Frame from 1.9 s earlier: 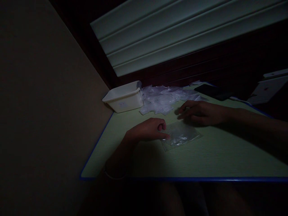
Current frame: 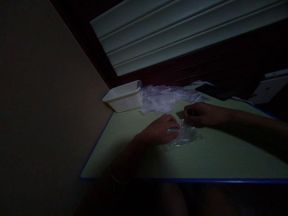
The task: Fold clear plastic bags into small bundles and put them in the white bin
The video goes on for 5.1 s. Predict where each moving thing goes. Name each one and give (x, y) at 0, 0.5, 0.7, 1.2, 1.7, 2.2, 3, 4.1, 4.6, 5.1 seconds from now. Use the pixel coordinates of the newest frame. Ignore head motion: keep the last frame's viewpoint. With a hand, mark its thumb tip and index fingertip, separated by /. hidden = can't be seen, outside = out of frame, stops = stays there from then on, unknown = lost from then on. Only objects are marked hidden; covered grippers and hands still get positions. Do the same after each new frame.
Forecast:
clear plastic bag: (181, 135) (182, 135) (181, 135) (179, 135) (179, 135) (179, 135) (177, 136) (173, 136) stops
left hand: (179, 135)/(182, 130) (178, 136)/(183, 125) (178, 136)/(182, 123) (179, 136)/(178, 124) (177, 136)/(178, 126) (174, 131)/(180, 125) (176, 128)/(179, 126) (163, 124)/(164, 123) (158, 130)/(157, 130) (158, 126)/(157, 127)
right hand: (186, 121)/(189, 120) (184, 119)/(181, 115) (184, 119)/(181, 115) (181, 116)/(177, 112) (181, 120)/(175, 117) (180, 115)/(175, 116) (180, 115)/(178, 120) (184, 128)/(176, 129) (185, 130)/(176, 130) (185, 131)/(176, 131)

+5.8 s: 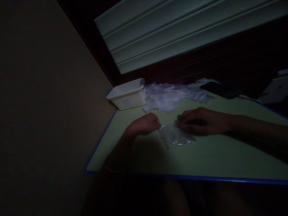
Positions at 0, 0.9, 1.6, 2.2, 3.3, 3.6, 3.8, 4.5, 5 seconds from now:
left hand: (159, 126)/(158, 129) (158, 128)/(157, 129) (165, 126)/(163, 121) (165, 124)/(164, 123) (169, 120)/(171, 117) (171, 125)/(172, 120) (172, 125)/(172, 120) (172, 127)/(167, 123) (173, 125)/(170, 123)
right hand: (188, 129)/(179, 129) (188, 129)/(179, 129) (187, 129)/(180, 130) (187, 129)/(180, 129) (187, 129)/(179, 129) (188, 129)/(180, 130) (187, 129)/(180, 129) (181, 122)/(181, 123) (182, 121)/(182, 122)

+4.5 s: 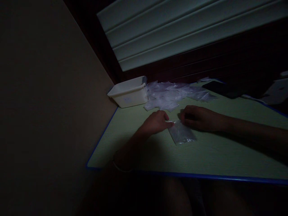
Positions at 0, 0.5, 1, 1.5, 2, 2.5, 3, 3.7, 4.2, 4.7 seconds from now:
clear plastic bag: (181, 132) (182, 130) (183, 133) (184, 136) (182, 120) (181, 107) (181, 112) (181, 109) stops
left hand: (174, 125)/(169, 121) (175, 124)/(171, 121) (178, 124)/(176, 123) (181, 124)/(180, 127) (177, 111)/(176, 114) (172, 105)/(172, 107) (175, 112)/(175, 118) (174, 109)/(175, 113) (174, 109)/(175, 108) (171, 109)/(175, 109)
right hand: (183, 121)/(183, 122) (184, 120)/(184, 121) (181, 121)/(180, 118) (181, 122)/(180, 121) (181, 113)/(182, 118) (183, 112)/(187, 118) (185, 116)/(188, 121) (184, 105)/(184, 112) (185, 106)/(183, 108) (193, 104)/(186, 108)

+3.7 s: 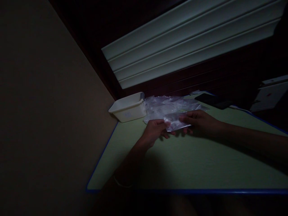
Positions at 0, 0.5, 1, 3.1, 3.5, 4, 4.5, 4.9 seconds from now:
clear plastic bag: (177, 122) (177, 123) (178, 124) (178, 122) (182, 123) (181, 136) (185, 130) (185, 125)
left hand: (171, 123)/(172, 126) (170, 123)/(172, 122) (168, 123)/(172, 122) (175, 125)/(173, 129) (180, 127)/(178, 129) (183, 126)/(186, 132) (181, 129)/(183, 134) (177, 124)/(179, 131)
right hand: (179, 119)/(180, 125) (180, 120)/(178, 121) (186, 118)/(181, 122) unknown

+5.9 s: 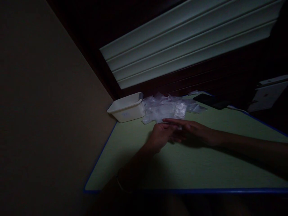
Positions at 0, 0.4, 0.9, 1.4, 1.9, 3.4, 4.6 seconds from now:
clear plastic bag: (180, 113) (181, 114) (181, 121) (181, 120) (177, 115) (177, 117) (182, 136)
left hand: (179, 125)/(182, 129) (179, 125)/(183, 131) (181, 127)/(184, 134) (181, 128)/(183, 134) (177, 124)/(180, 128) (172, 123)/(178, 130) (178, 126)/(178, 130)
right hand: (184, 125)/(166, 121) (183, 119)/(166, 118) (188, 110)/(171, 111) (191, 102)/(175, 104) (177, 129)/(179, 133) (184, 116)/(181, 115) (177, 127)/(178, 127)

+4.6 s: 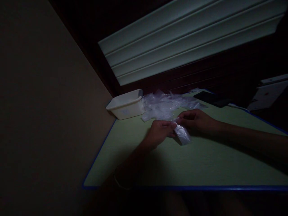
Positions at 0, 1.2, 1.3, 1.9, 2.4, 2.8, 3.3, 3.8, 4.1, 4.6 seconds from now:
clear plastic bag: (182, 133) (183, 129) (184, 129) (181, 128) (181, 129) (179, 132) (179, 126) stops
left hand: (178, 124)/(178, 127) (174, 121)/(174, 119) (174, 122)/(174, 120) (176, 121)/(175, 124) (175, 122)/(175, 124) (177, 122)/(176, 121) (172, 120)/(172, 122) (175, 121)/(174, 123) (176, 121)/(173, 123) (175, 121)/(173, 120)
right hand: (177, 124)/(178, 124) (179, 118)/(178, 118) (180, 118)/(179, 119) (182, 117)/(178, 117) (177, 119)/(177, 122) (177, 122)/(176, 124) (179, 116)/(179, 120) (177, 118)/(175, 119) (177, 120)/(176, 120) (178, 120)/(176, 120)

